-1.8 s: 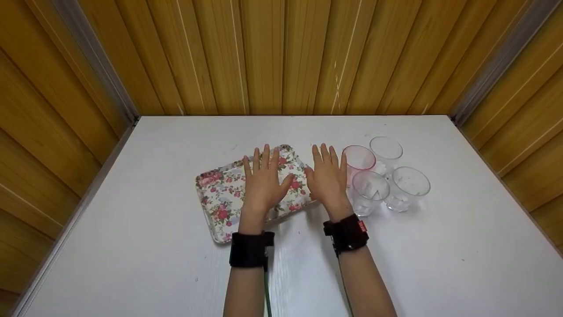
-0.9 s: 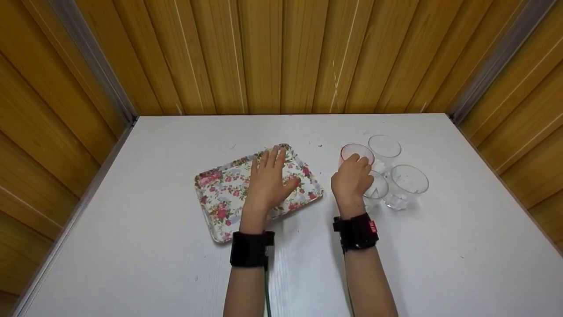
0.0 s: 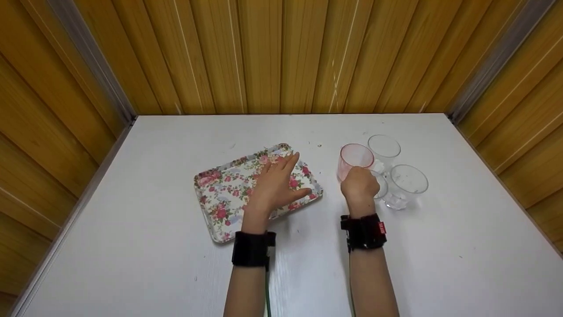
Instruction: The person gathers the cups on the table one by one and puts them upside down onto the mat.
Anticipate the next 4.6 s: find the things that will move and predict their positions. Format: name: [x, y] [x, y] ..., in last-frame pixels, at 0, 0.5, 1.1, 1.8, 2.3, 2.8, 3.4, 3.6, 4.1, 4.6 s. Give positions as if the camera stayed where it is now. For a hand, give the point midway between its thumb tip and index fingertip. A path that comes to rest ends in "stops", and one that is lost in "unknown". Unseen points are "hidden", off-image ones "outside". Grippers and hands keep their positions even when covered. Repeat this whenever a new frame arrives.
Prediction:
clear plastic cup: [371, 189] [351, 192] [330, 183] [316, 176] [312, 175] [310, 174] [307, 173] stops
right hand: [359, 184] [354, 184] [340, 177] [325, 172] [322, 169] [320, 168] stops

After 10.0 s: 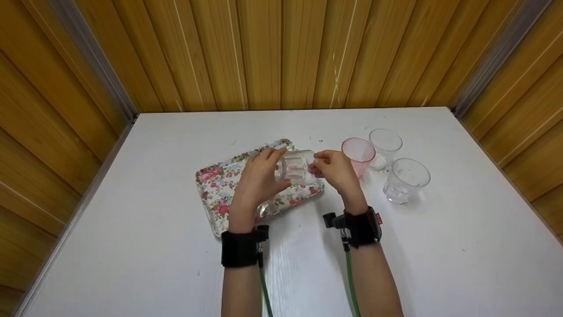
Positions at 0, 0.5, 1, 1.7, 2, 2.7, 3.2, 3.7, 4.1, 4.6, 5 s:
clear plastic cup: [296, 167] [296, 168] [295, 168] [293, 169] [293, 169] [291, 169] [289, 169] [285, 170] [281, 170] [276, 170] [273, 170]
left hand: [293, 169] [293, 169] [292, 168] [291, 168] [291, 167] [289, 166] [289, 165] [287, 166] [286, 166] stops

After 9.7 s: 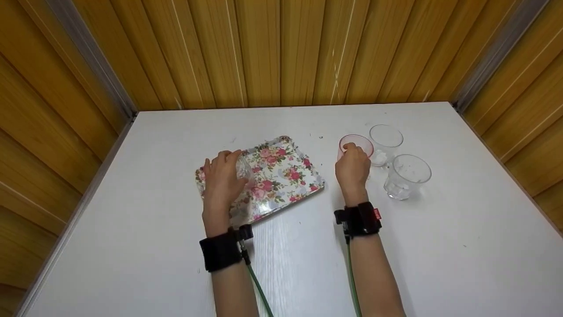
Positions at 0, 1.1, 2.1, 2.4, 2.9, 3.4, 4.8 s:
clear plastic cup: [234, 174] [222, 173] [219, 172] [218, 172] [216, 172] stops
left hand: [248, 168] [237, 167] [232, 165] [230, 163] [229, 164] [228, 164] [249, 154]

